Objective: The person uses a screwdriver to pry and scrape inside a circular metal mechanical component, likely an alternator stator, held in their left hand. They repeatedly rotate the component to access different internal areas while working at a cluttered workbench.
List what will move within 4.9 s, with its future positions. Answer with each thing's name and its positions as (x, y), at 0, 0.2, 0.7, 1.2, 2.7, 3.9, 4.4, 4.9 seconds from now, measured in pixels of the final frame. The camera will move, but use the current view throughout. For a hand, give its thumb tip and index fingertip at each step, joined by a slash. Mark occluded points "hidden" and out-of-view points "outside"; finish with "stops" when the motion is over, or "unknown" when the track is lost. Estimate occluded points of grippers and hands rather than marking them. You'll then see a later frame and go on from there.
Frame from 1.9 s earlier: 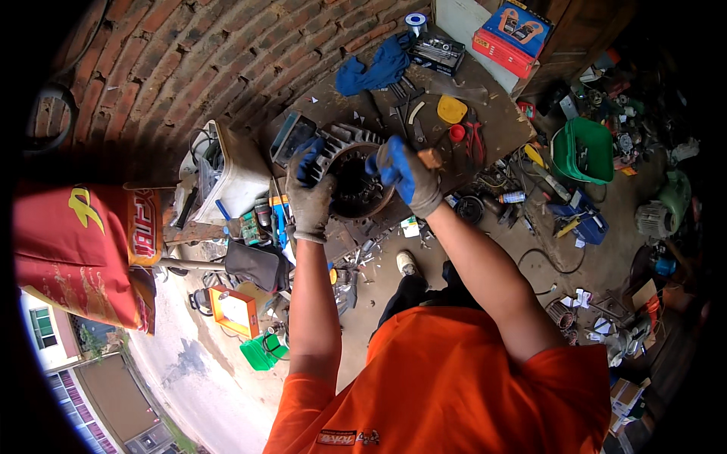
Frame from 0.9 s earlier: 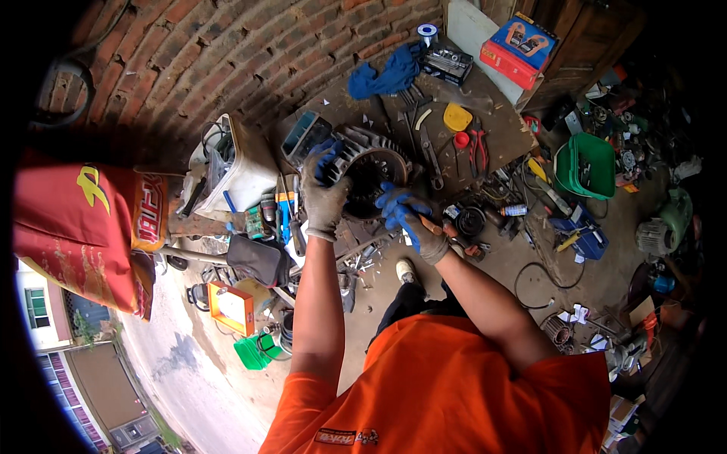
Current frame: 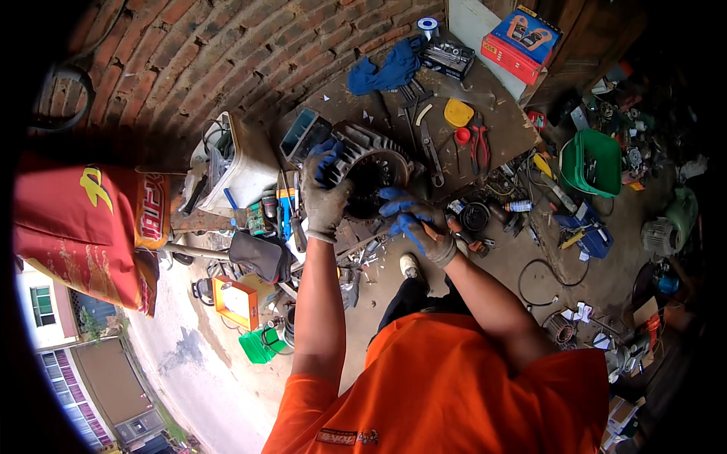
wooden-handled flat metal scraper: (413, 219) (422, 218) (459, 185) (464, 174) (465, 157) (451, 148) (450, 147) (448, 159)
right hand: (402, 221)/(391, 218) (418, 221)/(405, 211) (496, 165)/(464, 177) (480, 154)/(466, 139) (500, 107)/(483, 144) (502, 101)/(478, 130) (506, 106)/(480, 131) (491, 116)/(469, 143)

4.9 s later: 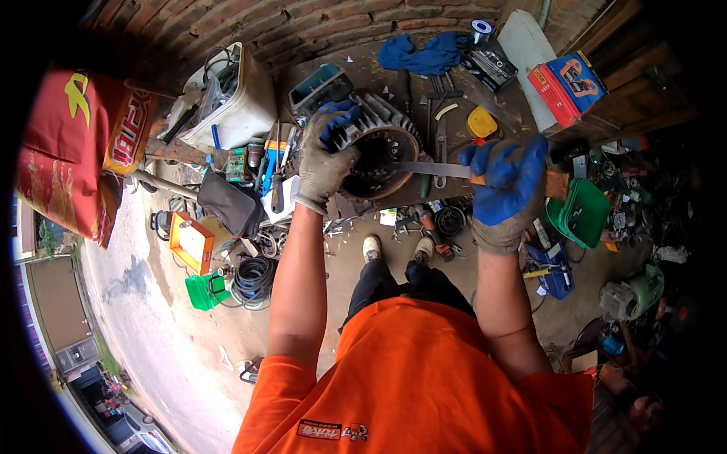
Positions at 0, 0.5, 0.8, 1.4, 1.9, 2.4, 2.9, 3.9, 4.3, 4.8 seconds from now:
wooden-handled flat metal scraper: (479, 175) (481, 174) (481, 173) (441, 193) (408, 222) (415, 201) (375, 211) (439, 227) (412, 228) (443, 214)
left hand: (351, 151)/(345, 118) (351, 152)/(345, 119) (351, 153)/(346, 120) (352, 155)/(347, 120) (347, 156)/(343, 123) (340, 151)/(335, 117) (353, 156)/(350, 122) (338, 137)/(335, 105) (346, 149)/(340, 115) (359, 154)/(356, 119)
right hand: (539, 152)/(505, 167) (549, 146)/(516, 172) (545, 143)/(513, 168) (418, 199)/(412, 202) (384, 229)/(392, 223) (389, 192)/(389, 196) (346, 221)/(348, 209) (433, 264)/(428, 258) (383, 232)/(390, 223) (430, 208)/(432, 218)

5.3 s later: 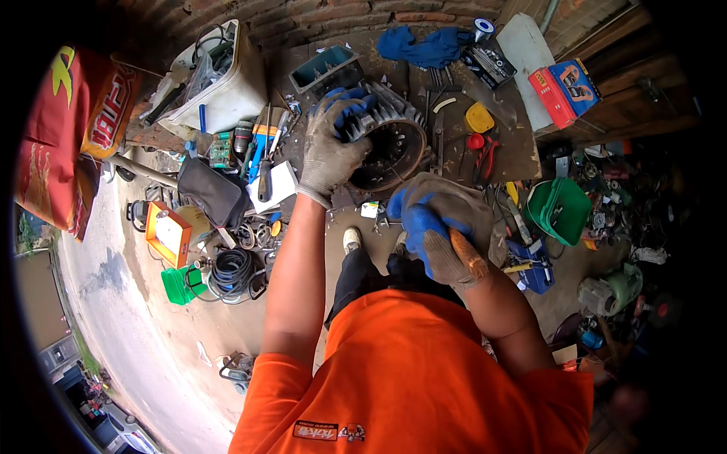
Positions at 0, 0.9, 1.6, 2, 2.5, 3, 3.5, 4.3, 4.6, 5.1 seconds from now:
finned metal motor stator housing: (381, 140) (371, 126) (374, 129) (376, 132) (381, 138) (385, 137) (386, 138) (378, 130) stops
wooden-handled flat metal scraper: (443, 222) (467, 224) (459, 179) (451, 165) (462, 253) (385, 265) (431, 214) (373, 224) (378, 217) (363, 220)
left hand: (364, 141)/(361, 103) (353, 119)/(351, 82) (356, 122)/(353, 85) (361, 121)/(349, 83) (387, 128)/(388, 85) (390, 130)/(393, 86) (393, 134)/(400, 91) (377, 118)/(385, 75) (374, 116)/(381, 75) (372, 112)/(382, 73)
right hand: (403, 227)/(410, 216) (478, 234)/(462, 245) (443, 151)/(418, 169) (455, 144)/(430, 168) (439, 298)/(448, 274) (367, 317)/(366, 298) (386, 230)/(401, 225) (358, 238)/(367, 214) (358, 222)/(366, 208) (344, 239)/(344, 213)

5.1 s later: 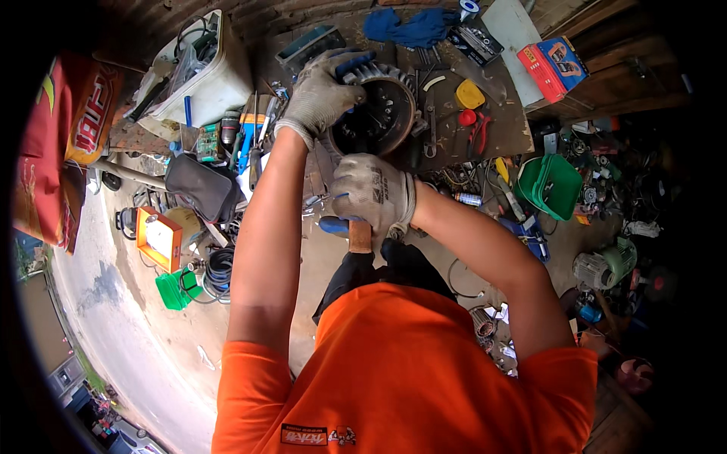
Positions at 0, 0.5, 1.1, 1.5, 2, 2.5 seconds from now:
wooden-handled flat metal scraper: (361, 202) (432, 174) (396, 130) (450, 186) (483, 177) (480, 153)
right hand: (343, 223)/(340, 197) (399, 189)/(410, 176) (362, 126)/(374, 135) (431, 206)/(435, 190) (506, 187)/(490, 206) (478, 165)/(477, 164)

